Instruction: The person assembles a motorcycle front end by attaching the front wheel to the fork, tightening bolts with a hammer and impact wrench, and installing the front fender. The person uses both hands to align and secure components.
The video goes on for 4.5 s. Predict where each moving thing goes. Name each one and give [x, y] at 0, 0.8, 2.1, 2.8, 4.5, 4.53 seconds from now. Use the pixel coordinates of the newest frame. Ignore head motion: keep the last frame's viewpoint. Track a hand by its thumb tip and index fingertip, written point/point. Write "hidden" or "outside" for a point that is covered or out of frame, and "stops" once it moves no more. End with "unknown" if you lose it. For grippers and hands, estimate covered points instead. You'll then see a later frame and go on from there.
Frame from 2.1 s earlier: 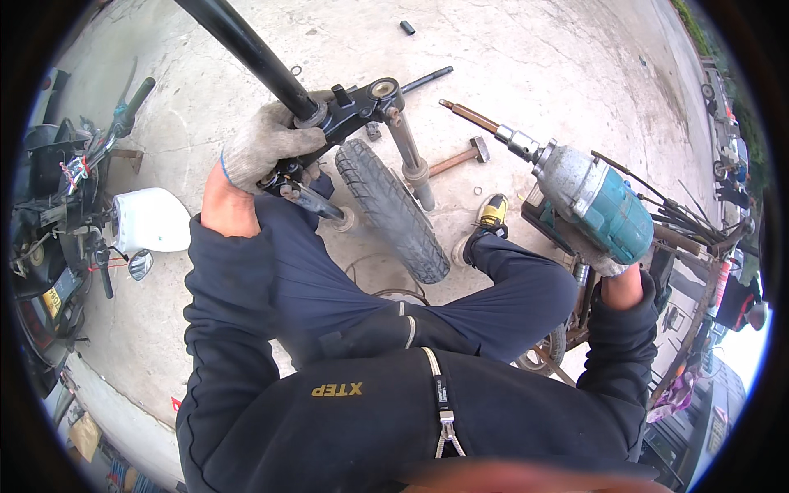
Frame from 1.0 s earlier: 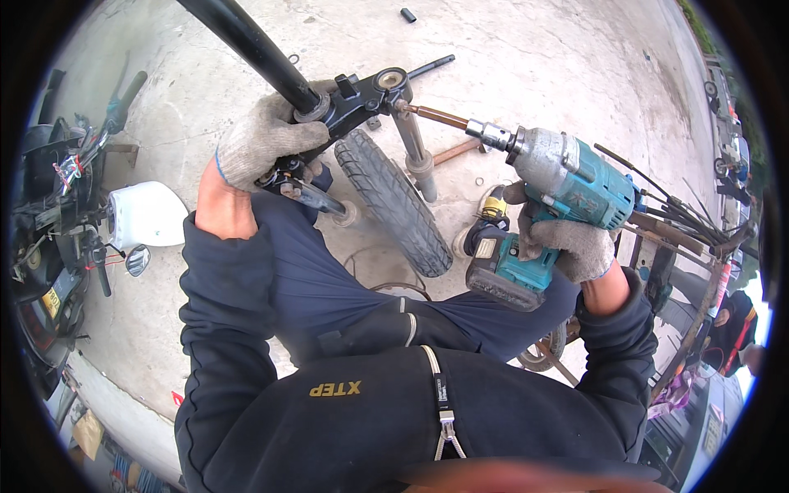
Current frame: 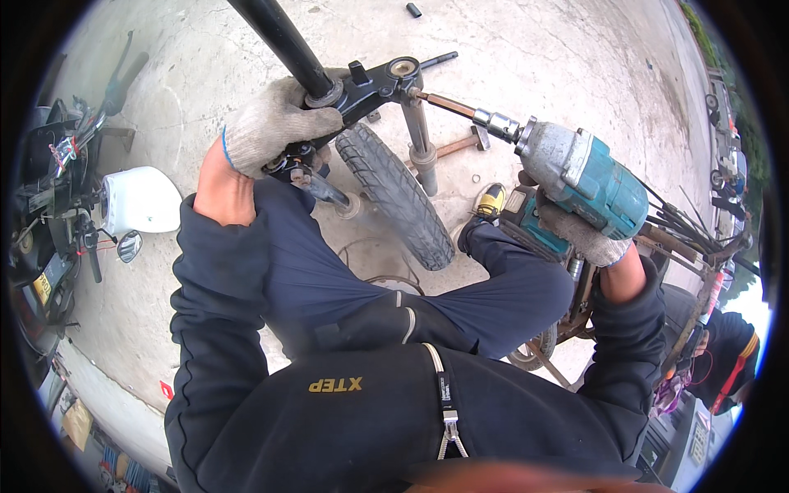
teal cordless impact wrench: [577, 180] [569, 179] [566, 176] [522, 171] [647, 312] [648, 311]
front fork with wheel: [374, 158] [372, 159] [374, 154] [390, 157] [405, 168] [406, 169]
left hand: [337, 115]/[348, 83] [338, 116]/[347, 83] [335, 113]/[344, 80] [319, 115]/[333, 81] [378, 90]/[379, 72] [376, 90]/[376, 71]
right hand: [547, 210]/[534, 177] [537, 201]/[529, 178] [535, 193]/[527, 172] [519, 213]/[516, 183] [636, 318]/[647, 318] [636, 319]/[645, 320]

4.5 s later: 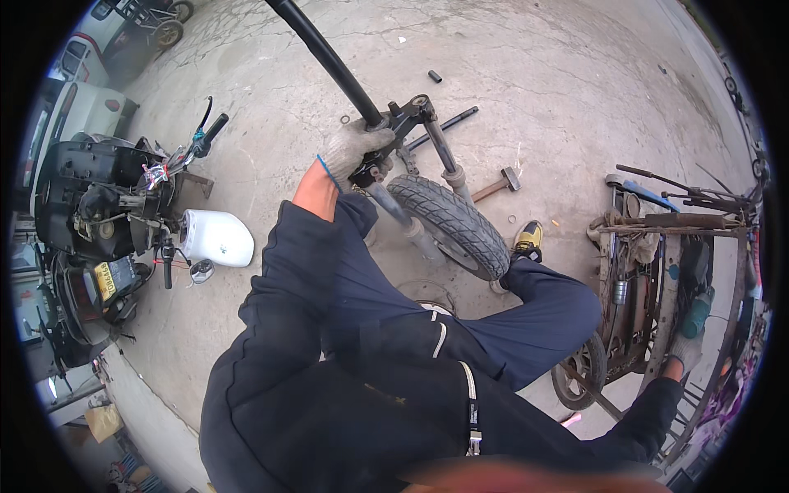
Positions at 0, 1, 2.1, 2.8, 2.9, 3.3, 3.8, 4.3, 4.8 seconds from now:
teal cordless impact wrench: [698, 313] [681, 329] stops
front fork with wheel: [419, 192] [409, 220] [478, 186] [479, 185] [482, 186] [485, 182] [487, 149] [488, 159] [463, 178]
small dark bearing ring: [345, 120] [345, 120] [345, 120] [345, 120] [347, 120] [351, 101] [358, 69] [369, 26] outside
left hand: [385, 135]/[389, 124] [380, 179]/[381, 173] [315, 141]/[281, 141] [342, 133]/[331, 126] [343, 130]/[331, 124] [337, 134]/[332, 135] [334, 136]/[333, 136] [355, 22]/[355, 22] outside
right hand: [687, 326]/[698, 326] [500, 262]/[527, 208] [554, 163]/[537, 154] [579, 165]/[566, 161] [581, 165]/[568, 162] [579, 154]/[562, 156] [564, 147]/[547, 148] [527, 148]/[519, 140] [484, 161]/[487, 140]

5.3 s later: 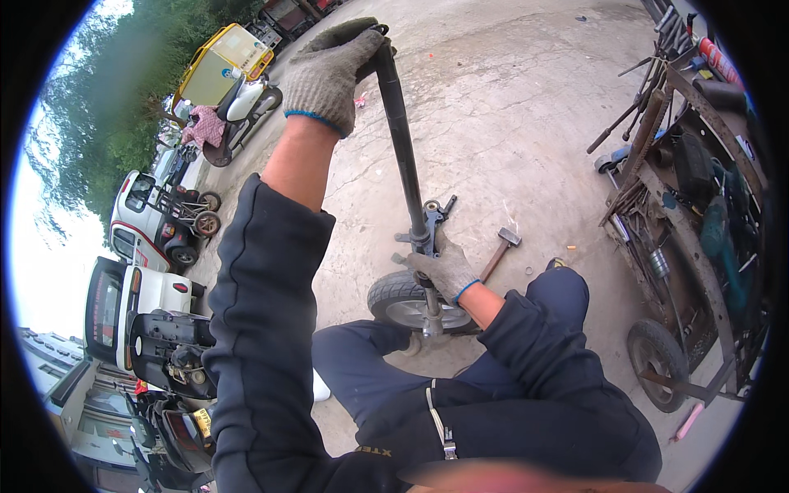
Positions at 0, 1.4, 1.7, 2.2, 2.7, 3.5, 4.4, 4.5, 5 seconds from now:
front fork with wheel: [422, 277] [425, 278] [422, 280] [423, 280] [428, 263] [447, 269] [440, 279] stops
small dark bearing ring: [378, 30] [387, 89] [404, 182] [415, 230] hidden hidden hidden hidden hidden
left hand: [373, 36]/[373, 25] [407, 102]/[398, 92] [403, 184]/[398, 171] [407, 231]/[400, 216] [463, 291]/[455, 276] [463, 333]/[462, 312] [421, 372]/[412, 337] [421, 368]/[409, 334] [413, 321]/[406, 308]
right hand: [413, 257]/[416, 235] [408, 250]/[420, 236] [408, 251]/[417, 232] [406, 251]/[414, 229] [442, 220]/[441, 213] [466, 211]/[467, 213] [460, 214]/[453, 217] [458, 216]/[451, 217] [446, 245]/[447, 234]

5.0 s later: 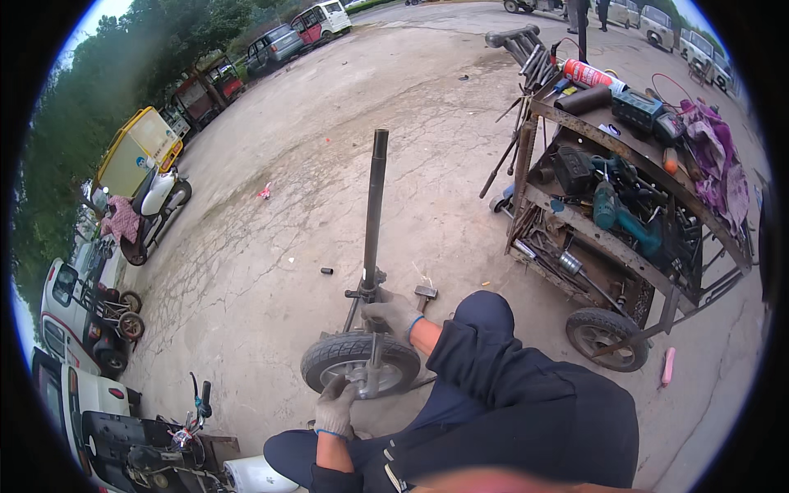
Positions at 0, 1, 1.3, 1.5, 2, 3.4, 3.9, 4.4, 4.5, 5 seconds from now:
front fork with wheel: [364, 343] [372, 334] [374, 335] [376, 336] [372, 330] [308, 365] [296, 387] [295, 402] [298, 399] [311, 384]
wire-frame stool: [425, 421] [425, 421] [425, 421] [430, 427] [432, 436] [428, 457] outside [426, 484] [422, 483] [411, 492]
left hand: [353, 386]/[343, 378] [387, 406]/[386, 410] [417, 416]/[411, 418] [432, 420]/[429, 426] [451, 432]/[454, 454] [443, 450]/[446, 450] outside [428, 469]/[432, 468] [427, 471]/[430, 470] [436, 483]/[439, 482]
right hand: [364, 310]/[362, 301] [395, 281]/[396, 285] [402, 280]/[402, 282] [404, 278]/[401, 279] [403, 278]/[403, 283] [330, 341]/[331, 334] [309, 388]/[318, 375] [288, 383]/[288, 365] [292, 377]/[292, 361] [322, 357]/[325, 345]

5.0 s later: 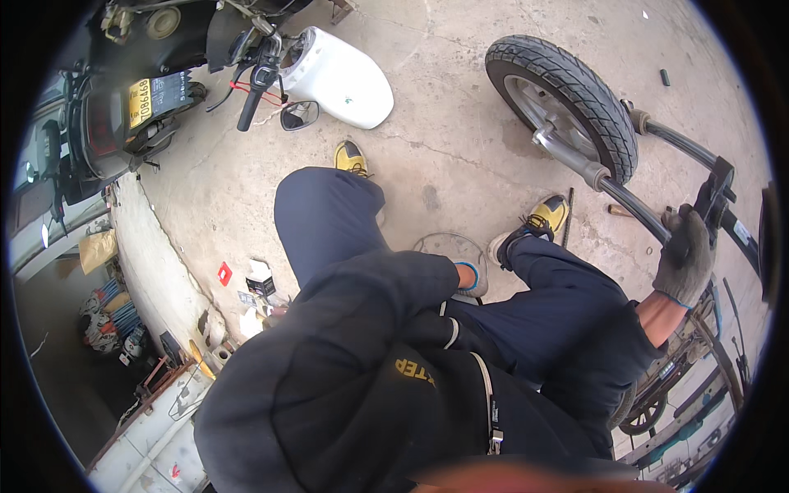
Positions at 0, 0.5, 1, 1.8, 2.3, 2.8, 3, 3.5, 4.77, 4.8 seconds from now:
front fork with wheel: [616, 148] [579, 112] [551, 120] [533, 101] [538, 109] [532, 114] [516, 114] [472, 177] [440, 141] [439, 143]
wire-frame stool: [451, 271] [390, 285] [368, 270] hidden hidden hidden hidden hidden hidden hidden
left hand: [474, 293]/[472, 290] [401, 302]/[400, 302] [383, 283]/[379, 273] [466, 62]/[469, 64] [488, 86]/[482, 73] [498, 90]/[501, 96] [512, 110]/[509, 110] [482, 197]/[482, 188] [455, 175]/[453, 172] [454, 174]/[453, 172]
right hand: [693, 214]/[694, 199] [667, 211]/[672, 185] [605, 207]/[628, 195] [536, 150]/[551, 148] [550, 164]/[557, 162] [516, 163]/[564, 152] [525, 172]/[560, 163] [453, 223]/[512, 207] [415, 112]/[430, 108] [414, 112]/[427, 107]

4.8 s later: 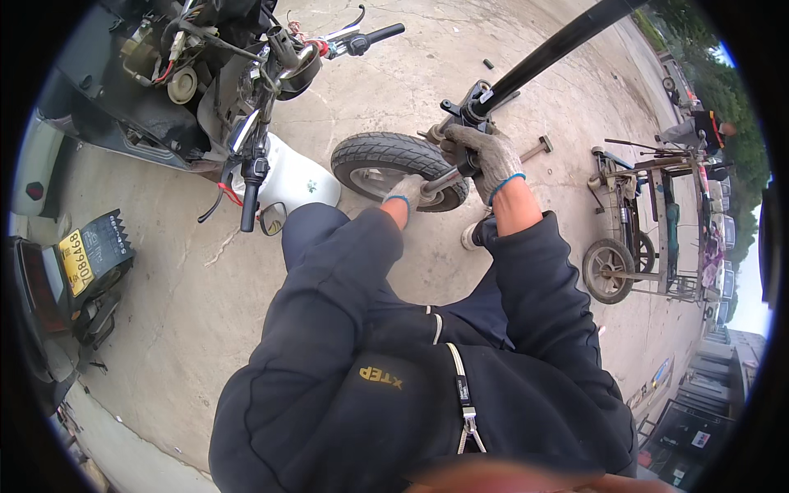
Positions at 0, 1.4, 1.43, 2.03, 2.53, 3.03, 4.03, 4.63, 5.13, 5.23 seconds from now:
front fork with wheel: [434, 164] [434, 158] [436, 157] [442, 156] [441, 163] [448, 165] [472, 190] [491, 216] [481, 221] [480, 219]
scooter handlebar with mirror: [277, 89] [278, 80] [276, 82] [281, 90] [296, 78] [287, 82] [276, 81] [309, 66] [311, 72] [310, 75]
left hand: [433, 192]/[427, 195] [265, 168]/[245, 168] [263, 179]/[244, 178] [285, 215]/[279, 216] [322, 203]/[314, 205] [310, 202]/[309, 208] [310, 195]/[307, 198] [372, 174]/[366, 179] [364, 179]/[356, 185] [355, 185]/[346, 188]
right hand: [456, 129]/[452, 128] [476, 127]/[465, 113] [479, 127]/[468, 114] [500, 133]/[488, 123] [498, 141]/[487, 130] [497, 154]/[488, 142] [496, 177]/[495, 170] [550, 214]/[542, 202] stops

